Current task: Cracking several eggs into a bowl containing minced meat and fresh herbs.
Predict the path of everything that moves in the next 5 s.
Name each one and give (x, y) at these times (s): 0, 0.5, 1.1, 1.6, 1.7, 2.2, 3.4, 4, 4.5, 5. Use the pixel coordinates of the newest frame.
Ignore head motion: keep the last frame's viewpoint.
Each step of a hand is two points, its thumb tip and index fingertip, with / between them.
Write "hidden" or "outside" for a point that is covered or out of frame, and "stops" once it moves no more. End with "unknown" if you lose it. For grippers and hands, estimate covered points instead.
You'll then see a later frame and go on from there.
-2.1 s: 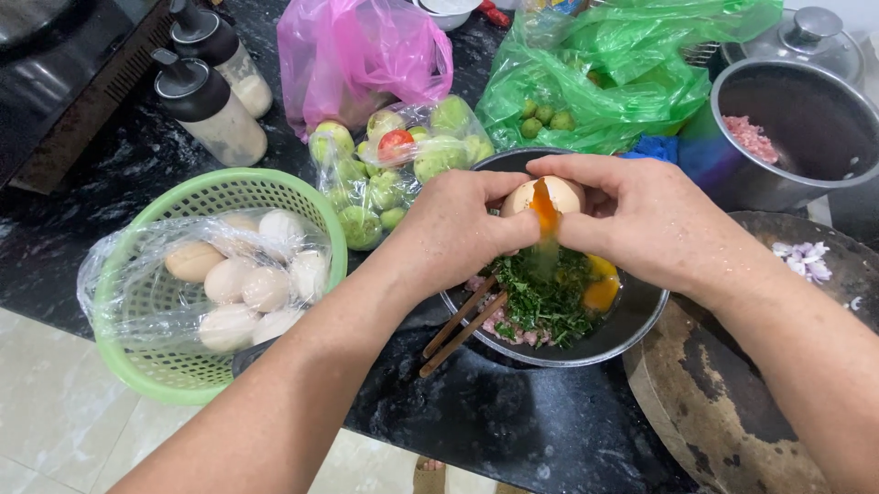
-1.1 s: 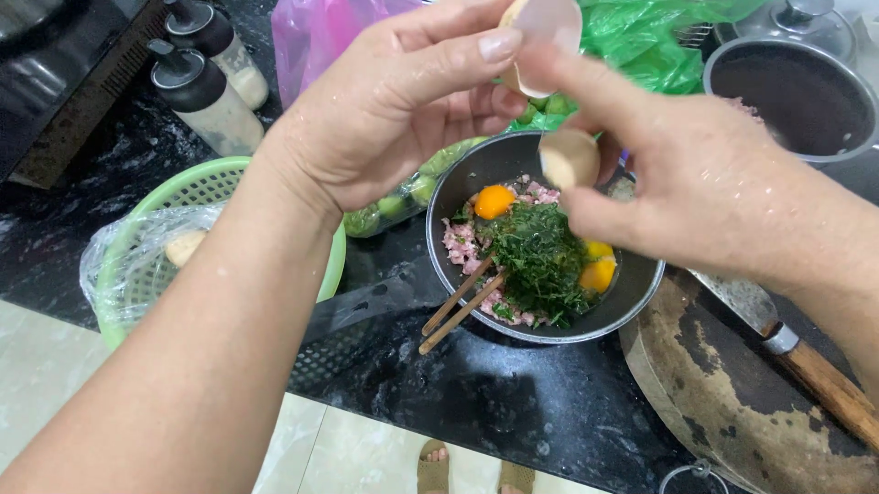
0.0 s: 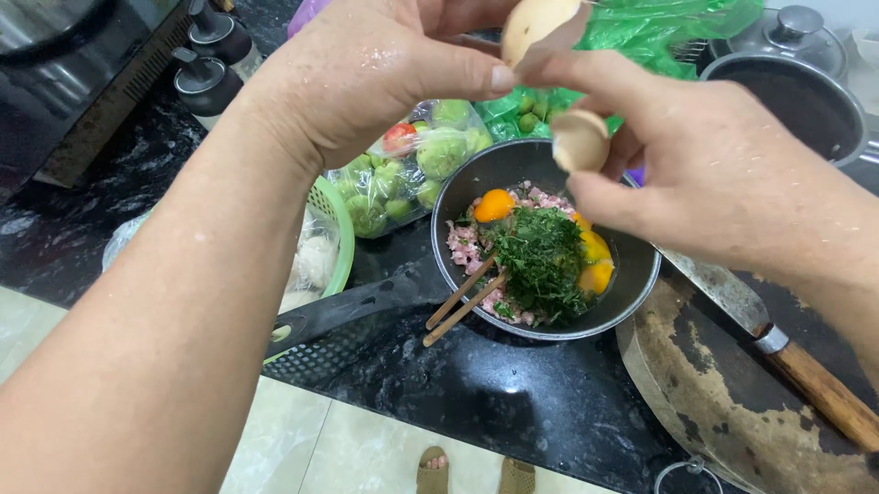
light brown egg: (544, 30) (560, 43) (505, 43) (513, 97) (517, 95) (548, 93) hidden hidden hidden hidden
pale cream egg: (251, 278) (251, 278) (251, 278) (251, 278) (251, 278) (251, 278) (251, 278) (251, 278) (254, 274) (210, 244)
clear plastic egg bag: (126, 240) (126, 240) (126, 240) (126, 240) (126, 240) (126, 240) (126, 240) (219, 301) (212, 292) (226, 274)
left hand: (505, 87)/(549, 15) (504, 12)/(536, 39) (458, 10)/(498, 11) (521, 117)/(526, 61) (527, 131)/(528, 68) (561, 145)/(568, 40) (531, 193)/(511, 144) (216, 270)/(218, 263) (271, 296)/(262, 259) (236, 266)/(209, 231)
right hand: (576, 176)/(551, 61) (623, 44)/(598, 42) (549, 27)/(546, 49) (581, 136)/(526, 93) (589, 154)/(530, 111) (638, 179)/(572, 110) (673, 234)/(675, 208) (275, 267)/(268, 241) (294, 274)/(287, 253) (354, 229)/(350, 199)

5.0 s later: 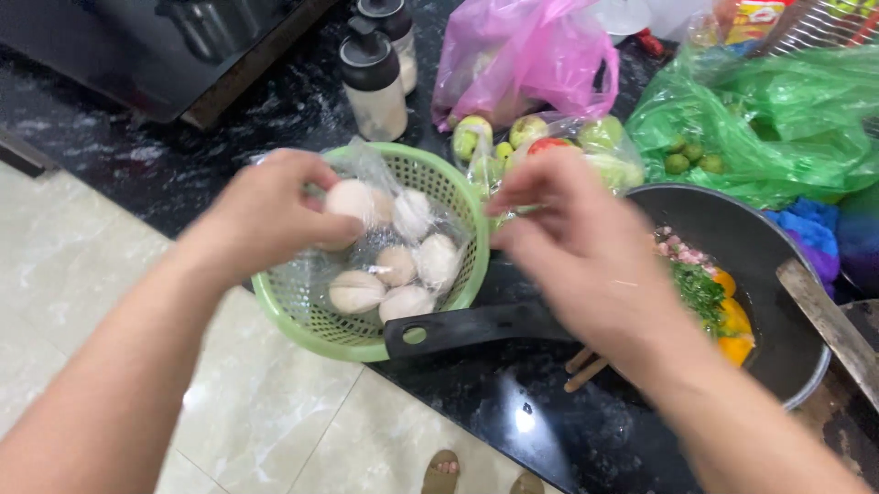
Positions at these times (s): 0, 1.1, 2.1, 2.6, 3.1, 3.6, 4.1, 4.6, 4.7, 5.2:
pale cream egg: (350, 204) (740, 236) (794, 196) (773, 198) (750, 208) (763, 250) (773, 222) (763, 223) (755, 228) (747, 243)
knife with wooden handle: (834, 327) (854, 377) outside outside outside outside stops
clear plastic egg bag: (364, 240) (330, 213) stops
left hand: (364, 231)/(339, 188) (718, 223)/(729, 211) (780, 199)/(767, 169) (753, 208)/(741, 177) (732, 215)/(730, 181) (768, 272)/(762, 214) (787, 249)/(767, 172) (764, 250)/(759, 172) (754, 258)/(752, 179) (755, 275)/(758, 202)
right hand: (517, 228)/(519, 195) (850, 430)/outside outside/(874, 416) (878, 411)/(835, 408) outside (877, 345)/outside (806, 239)/(779, 200) (783, 241)/(762, 202) (776, 244)/(755, 206) (763, 255)/(739, 217)

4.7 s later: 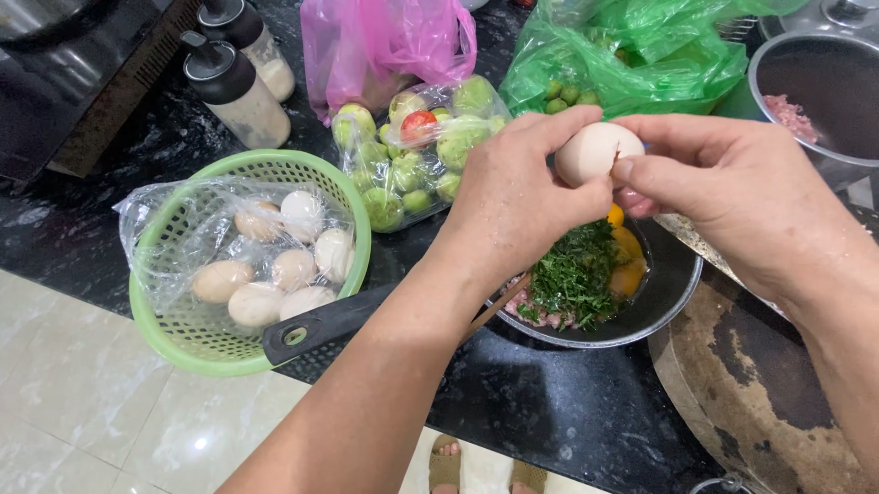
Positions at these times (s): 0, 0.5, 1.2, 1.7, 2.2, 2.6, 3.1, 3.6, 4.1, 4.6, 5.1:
pale cream egg: (599, 156) (597, 172) (584, 129) (617, 108) (623, 100) (649, 71) (617, 26) (671, 59) (631, 29) (626, 48) (637, 49)
left hand: (605, 185)/(591, 110) (606, 201)/(600, 131) (594, 163)/(600, 90) (608, 74)/(641, 53) (624, 110)/(658, 32) (647, 111)/outside (607, 73)/outside outside/(683, 1) (664, 84)/outside (645, 116)/outside (636, 125)/outside
right hand: (626, 167)/(610, 135) (621, 180)/(603, 149) (690, 191)/(670, 133) (674, 221)/(625, 126) (677, 219)/(628, 101) (679, 217)/(652, 86) (726, 176)/(696, 70) (739, 67)/outside (766, 46)/(766, 4) (750, 82)/(695, 40) (696, 143)/(653, 78)

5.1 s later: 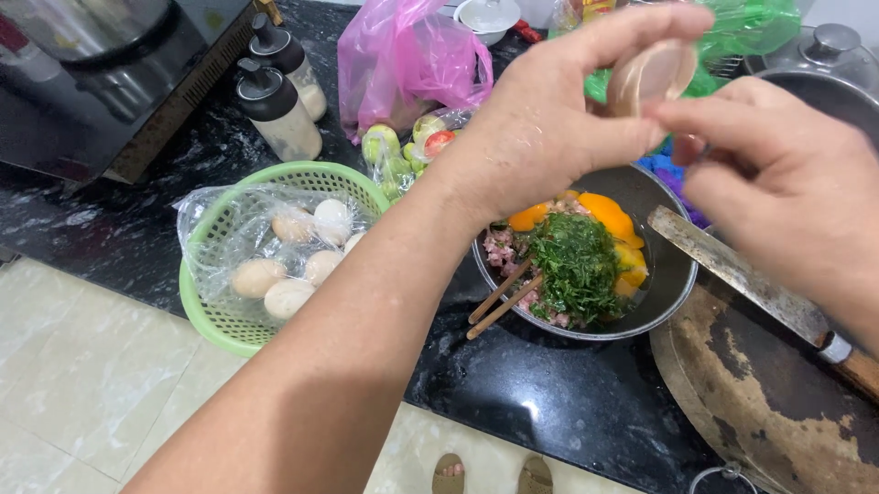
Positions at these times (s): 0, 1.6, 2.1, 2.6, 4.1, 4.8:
tan egg: (257, 277) (257, 277) (257, 277) (257, 277) (549, 142) (623, 124)
knife with wooden handle: (810, 327) (810, 327) (810, 327) (810, 327) outside (788, 243)
left hand: (651, 142)/(693, 32) (640, 145)/(665, 7) (525, 131)/(505, 26) (218, 186)/(231, 191) (530, 157)/(549, 131) (609, 137)/(615, 108)
right hand: (703, 158)/(664, 104) (684, 171)/(698, 40) unknown

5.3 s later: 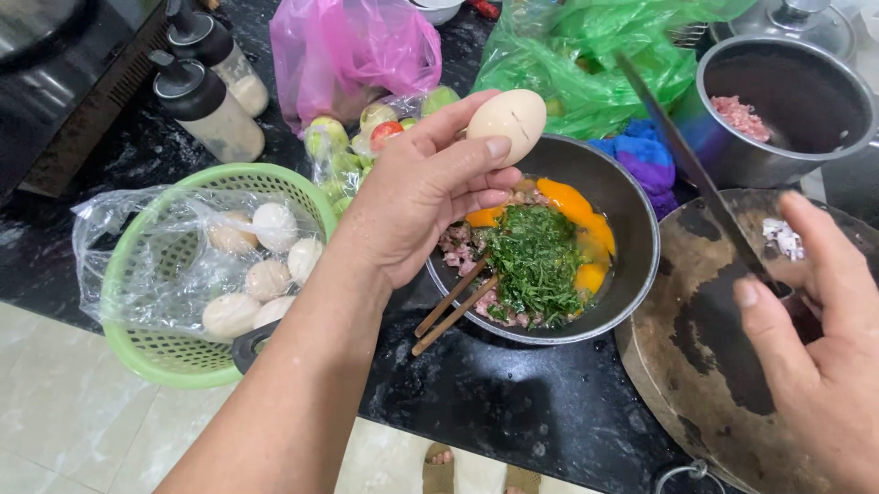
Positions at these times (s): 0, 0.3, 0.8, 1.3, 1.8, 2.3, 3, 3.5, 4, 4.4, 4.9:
tan egg: (507, 126) (527, 109) (550, 182) (522, 195) (526, 205) (486, 187) (516, 98) (516, 63) (507, 52) (520, 42) (550, 62)
knife with wooden handle: (742, 247) (755, 299) (750, 310) stops
left hand: (500, 142)/(504, 96) (520, 126)/(514, 80) (551, 205)/(549, 145) (541, 220)/(530, 159) (528, 229)/(530, 168) (501, 213)/(503, 152) (487, 121)/(518, 43) (509, 103)/(534, 12) (491, 98)/(514, 4) (498, 65)/(520, 8) outside/(553, 31)
right hand: (745, 290)/(797, 204) (747, 327)/(788, 250) (606, 181)/(579, 141) (544, 194)/(531, 175) (538, 217)/(528, 185) (549, 210)/(549, 170) (544, 212)/(509, 89) (544, 206)/(521, 85) (561, 200)/(539, 99) (614, 44)/outside (562, 61)/(547, 50)

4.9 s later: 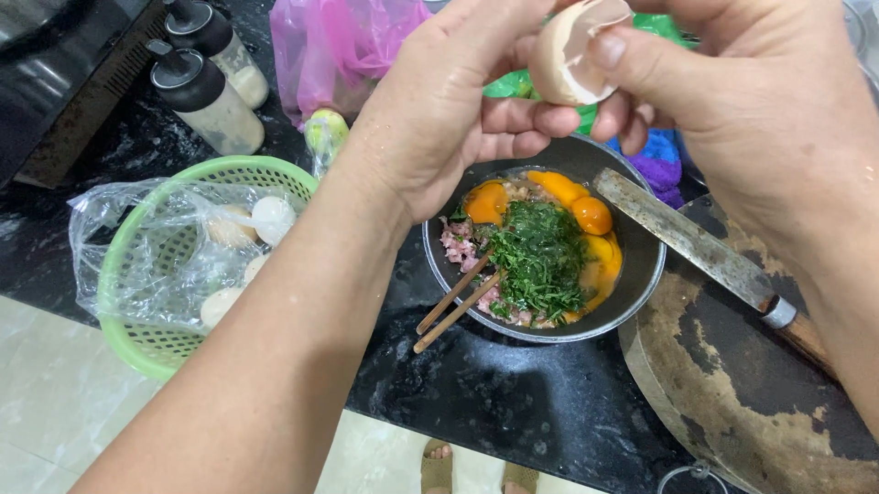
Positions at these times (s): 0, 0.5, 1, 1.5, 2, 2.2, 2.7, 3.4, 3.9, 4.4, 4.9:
tan egg: (577, 52) (567, 48) (520, 61) (858, 194) hidden hidden hidden hidden hidden hidden hidden
pale beige egg: (255, 270) (255, 270) (255, 270) (255, 270) (255, 270) (255, 270) (255, 270) (135, 219) (364, 148) (570, 202) (583, 218)
knife with wooden handle: (762, 299) (762, 299) (762, 299) (762, 299) (762, 299) (762, 299) (762, 299) (762, 299) (758, 288) (776, 292) (671, 293)
clear plastic egg bag: (162, 251) (162, 251) (162, 251) (162, 251) (162, 251) (162, 251) (190, 221) (176, 258) stops
left hand: outside/(574, 26) (548, 5)/(570, 22) (532, 51)/(543, 9) (510, 123)/(486, 65) unknown
right hand: (585, 54)/(569, 43) (591, 125)/(565, 64) (590, 181)/(590, 120) (789, 220)/(813, 154) (832, 234)/outside (754, 218)/(810, 97) (756, 243)/(822, 121) (808, 301)/(874, 195) (775, 339)/(802, 257) (806, 334)/(829, 291) (724, 334)/(754, 252)

